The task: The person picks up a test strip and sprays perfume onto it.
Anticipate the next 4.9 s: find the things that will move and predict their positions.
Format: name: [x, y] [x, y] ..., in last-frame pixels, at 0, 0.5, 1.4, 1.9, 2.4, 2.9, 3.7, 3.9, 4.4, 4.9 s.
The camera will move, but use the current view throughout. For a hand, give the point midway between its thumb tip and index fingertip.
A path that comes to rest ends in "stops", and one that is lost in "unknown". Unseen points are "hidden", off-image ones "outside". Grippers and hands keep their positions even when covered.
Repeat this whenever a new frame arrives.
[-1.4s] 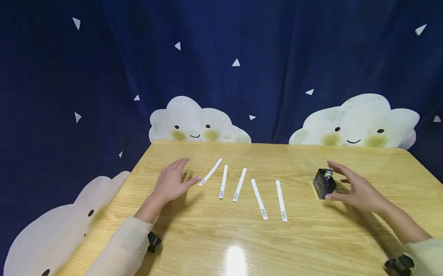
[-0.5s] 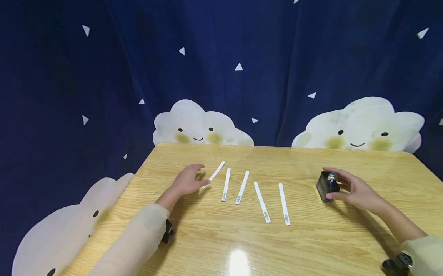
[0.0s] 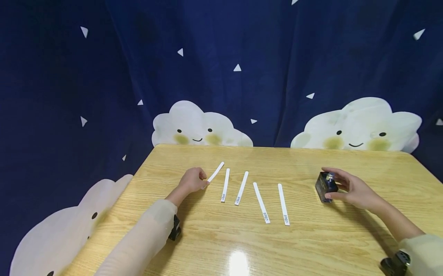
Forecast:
dark glass perfume bottle: [326, 186] [325, 186] [329, 182] [333, 177] [325, 180] [319, 182] [298, 180] [295, 179] [291, 179] [286, 178]
white paper test strip: [215, 174] [218, 177] [213, 173] [206, 173] [206, 173] [214, 173] [235, 174] [240, 175] [247, 177] [249, 178]
left hand: [209, 181] [209, 182] [207, 181] [201, 180] [201, 181] [209, 181] [229, 183] [234, 184] [240, 188] [242, 188]
right hand: [325, 181] [324, 182] [329, 177] [333, 168] [322, 171] [316, 172] [294, 174] [291, 172] [283, 174] [277, 172]

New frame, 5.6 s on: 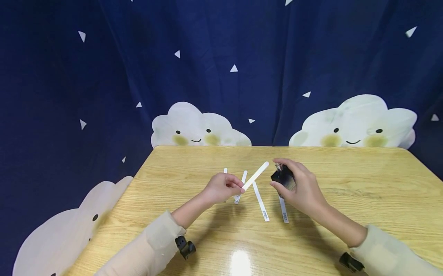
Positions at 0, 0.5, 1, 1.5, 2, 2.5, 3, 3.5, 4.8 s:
dark glass perfume bottle: [284, 177] [285, 177] [285, 177] [287, 178] [291, 179] stops
white paper test strip: [253, 179] [253, 179] [252, 181] [239, 180] [221, 179] [210, 179] [204, 181] [203, 182] [206, 174]
white paper test strip: [226, 171] [226, 171] [226, 171] [226, 171] [226, 171] [226, 171] [226, 171] [226, 171] [221, 186]
left hand: [246, 191] [245, 191] [246, 193] [236, 191] [219, 188] [209, 188] [203, 189] [200, 189] [225, 191]
right hand: [275, 172] [276, 171] [276, 172] [278, 172] [281, 172] stops

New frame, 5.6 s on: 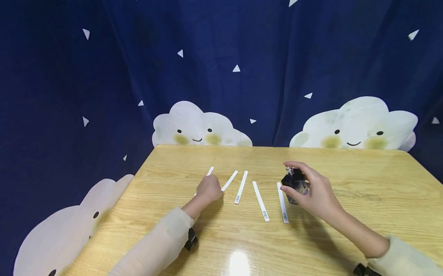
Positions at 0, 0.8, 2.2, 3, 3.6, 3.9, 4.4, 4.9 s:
dark glass perfume bottle: [295, 182] [295, 183] [292, 182] [289, 180] [289, 179] [287, 178] [282, 179] [279, 177]
white paper test strip: [228, 183] [229, 182] [227, 170] [240, 177] [250, 182] [251, 183] stops
left hand: [222, 194] [224, 191] [231, 183] [243, 190] [249, 195] stops
right hand: [285, 175] [286, 176] [283, 176] [280, 174] [280, 172] [278, 173] [274, 173] [271, 172]

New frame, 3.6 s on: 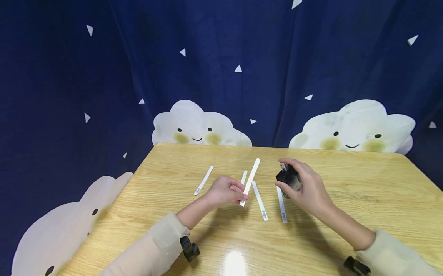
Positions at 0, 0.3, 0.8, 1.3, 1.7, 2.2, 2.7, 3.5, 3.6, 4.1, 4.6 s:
dark glass perfume bottle: [289, 179] [286, 178] [281, 178] [279, 177] [278, 175] [276, 173] [278, 176] [281, 179] [282, 178] [286, 178] [292, 178]
white paper test strip: [250, 182] [250, 183] [253, 184] [253, 184] [251, 182] [251, 181] [252, 182] [252, 184] [252, 185] [236, 181] [224, 178]
left hand: [249, 195] [249, 195] [251, 197] [250, 197] [249, 195] [248, 194] [250, 195] [250, 197] [250, 197] [235, 194] [224, 189]
right hand: [280, 172] [278, 172] [273, 173] [271, 172] [270, 171] [268, 168] [269, 171] [273, 174] [273, 173] [277, 173] [282, 173]

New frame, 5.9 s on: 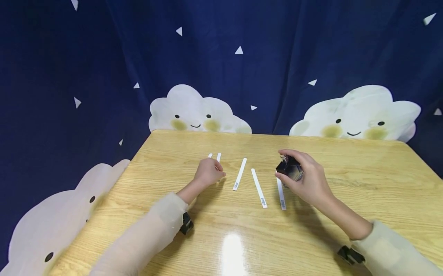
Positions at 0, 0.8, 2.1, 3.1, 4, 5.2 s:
white paper test strip: [240, 174] [246, 172] [246, 170] [250, 168] [260, 172] [263, 174]
left hand: [225, 173] [235, 180] [235, 180] [247, 178] [254, 183] [257, 184]

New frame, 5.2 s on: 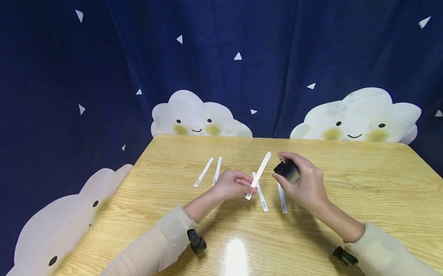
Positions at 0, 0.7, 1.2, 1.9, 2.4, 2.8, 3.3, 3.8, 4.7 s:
dark glass perfume bottle: [287, 171] [289, 171] [289, 170] [293, 172] [295, 172] [294, 173] [297, 175] stops
white paper test strip: [259, 176] [258, 176] [258, 176] [242, 170] [234, 172] [233, 171] [231, 168] stops
white paper test strip: [260, 192] [260, 192] [260, 192] [260, 192] [260, 192] [260, 192] [260, 192] [259, 193] [252, 188]
left hand: [257, 187] [257, 187] [256, 187] [241, 180] [234, 179] [231, 177] [244, 178] [261, 189] [255, 189]
right hand: [278, 164] [279, 165] [280, 164] [283, 165] [285, 164] [284, 166] [287, 168] stops

